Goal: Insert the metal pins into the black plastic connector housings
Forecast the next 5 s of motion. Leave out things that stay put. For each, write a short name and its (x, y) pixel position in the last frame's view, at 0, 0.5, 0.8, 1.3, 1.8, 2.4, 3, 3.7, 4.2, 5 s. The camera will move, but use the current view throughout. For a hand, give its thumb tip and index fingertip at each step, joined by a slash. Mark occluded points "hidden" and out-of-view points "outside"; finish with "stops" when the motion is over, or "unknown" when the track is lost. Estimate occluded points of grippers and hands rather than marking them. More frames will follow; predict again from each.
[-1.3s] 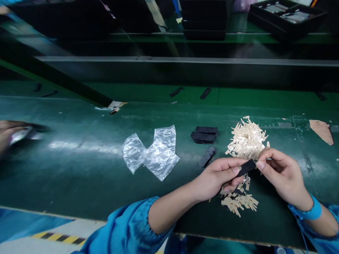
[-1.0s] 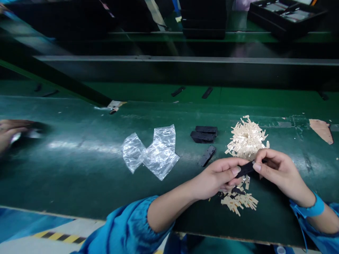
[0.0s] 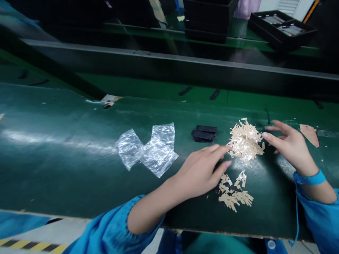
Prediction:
black plastic connector housing: (268, 115) (278, 99) stops
small flat metal pin strip: (242, 176) (245, 172) (248, 172) (248, 169) (249, 164) (251, 163) (249, 161) (250, 164) stops
left hand: (229, 162)/(233, 149) (238, 195)/(238, 185) (241, 196)/(242, 186) (243, 174)/(240, 173) (249, 166)/(246, 171) (249, 162)/(244, 160) (245, 163)/(248, 164) (249, 166)/(249, 168) (244, 166)/(247, 167) (246, 170)/(249, 173)
right hand: (262, 135)/(270, 124) (250, 174)/(249, 171) (251, 173)/(249, 171) (249, 171)/(246, 167) (248, 163)/(249, 163) (251, 165)/(249, 171) (251, 165)/(248, 168) (254, 166)/(252, 174) (249, 165)/(248, 170) (254, 166)/(250, 174)

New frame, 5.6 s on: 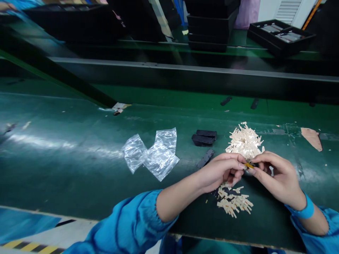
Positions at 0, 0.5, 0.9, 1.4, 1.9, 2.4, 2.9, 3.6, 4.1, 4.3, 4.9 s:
black plastic connector housing: (207, 157) (207, 157) (207, 157) (207, 157) (207, 157) (207, 157) (207, 157) (210, 153) (229, 156) (235, 163) (239, 167)
small flat metal pin strip: (249, 166) (249, 161) (249, 169) (252, 177) (249, 166) (251, 165) (250, 165) (248, 164) (247, 161) (247, 161) (243, 163)
left hand: (245, 168)/(243, 167) (243, 162)/(248, 165) (243, 172)/(241, 181) (247, 181)/(248, 202) (247, 167)/(247, 171) (252, 166)/(247, 172) (252, 164)/(243, 175) (209, 156)/(200, 162) (231, 156)/(233, 156) (237, 169)/(240, 153) (238, 177)/(242, 151)
right hand: (251, 168)/(251, 165) (253, 166)/(257, 172) (250, 172)/(252, 166) (253, 175)/(257, 179) (250, 166)/(253, 167) (250, 168)/(252, 171) (250, 168)/(252, 172) (246, 166)/(246, 171) (245, 164)/(246, 167) (246, 162)/(246, 164) (244, 165)/(246, 167)

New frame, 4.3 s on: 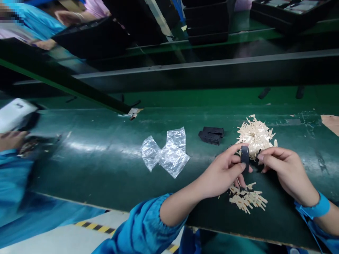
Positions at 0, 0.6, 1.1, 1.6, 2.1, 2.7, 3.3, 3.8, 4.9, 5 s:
black plastic connector housing: (245, 159) (249, 164) stops
left hand: (248, 164)/(250, 147) (249, 173)/(252, 145) stops
right hand: (257, 157)/(258, 159) (255, 160)/(258, 162) (255, 160)/(257, 164) (255, 160)/(257, 163) (254, 160)/(256, 163) (253, 160)/(256, 162) (254, 160)/(257, 163) (253, 161)/(258, 162) (252, 164)/(257, 169) (253, 164)/(257, 168)

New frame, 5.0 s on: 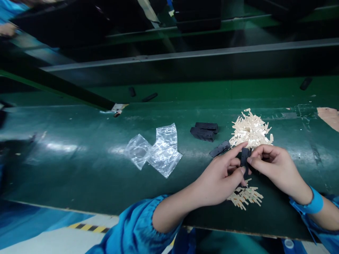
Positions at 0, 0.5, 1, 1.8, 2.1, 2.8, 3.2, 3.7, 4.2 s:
black plastic connector housing: (244, 162) (244, 163) (246, 165) (248, 168) (249, 168) (263, 101) (267, 78) stops
left hand: (244, 171)/(247, 143) (246, 171)/(250, 144) (246, 165)/(253, 145) (246, 167)/(257, 151) (246, 167)/(259, 153) (230, 153)/(234, 144) (240, 189)/(238, 184) (238, 188)/(236, 186) (240, 177)/(240, 174)
right hand: (248, 161)/(253, 165) (247, 159)/(255, 169) (250, 164)/(256, 170) (260, 155)/(262, 157) (258, 156)/(262, 158) (263, 130)/(266, 140) (256, 180)/(256, 186) (258, 176)/(256, 183) (257, 172)/(254, 179)

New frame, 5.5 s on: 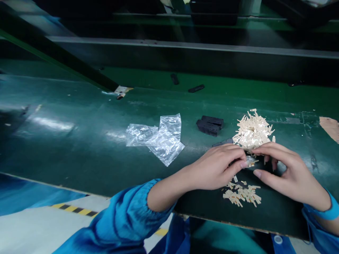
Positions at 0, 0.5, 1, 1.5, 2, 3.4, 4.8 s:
small flat metal pin strip: (251, 162) (250, 160) (251, 159) (251, 157) (254, 156) (251, 153) (264, 155)
left hand: (247, 163)/(242, 170) (248, 157)/(245, 165) (251, 156)/(248, 159) (248, 158)/(246, 160) (249, 161)/(257, 158) (249, 156)/(246, 154) (264, 162)/(263, 162)
right hand: (255, 168)/(251, 157) (254, 162)/(253, 166) (253, 163)/(249, 165) (253, 160)/(246, 160) (260, 159)/(257, 166) (258, 150)/(257, 146) (266, 152)/(266, 155)

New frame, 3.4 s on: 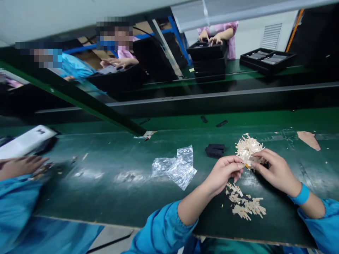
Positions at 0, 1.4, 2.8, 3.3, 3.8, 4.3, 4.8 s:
small flat metal pin strip: (247, 166) (257, 165) (255, 167) stops
left hand: (244, 167)/(244, 167) (256, 170)/(257, 171) (255, 168)/(254, 173) (254, 166)/(252, 175) (254, 172)/(252, 172) (254, 174)/(254, 172) (226, 168)/(222, 165)
right hand: (254, 163)/(253, 160) (258, 163)/(260, 166) (254, 168)/(259, 174) (252, 169)/(256, 176) (255, 169)/(256, 170) (253, 169)/(259, 176) (254, 166)/(256, 171)

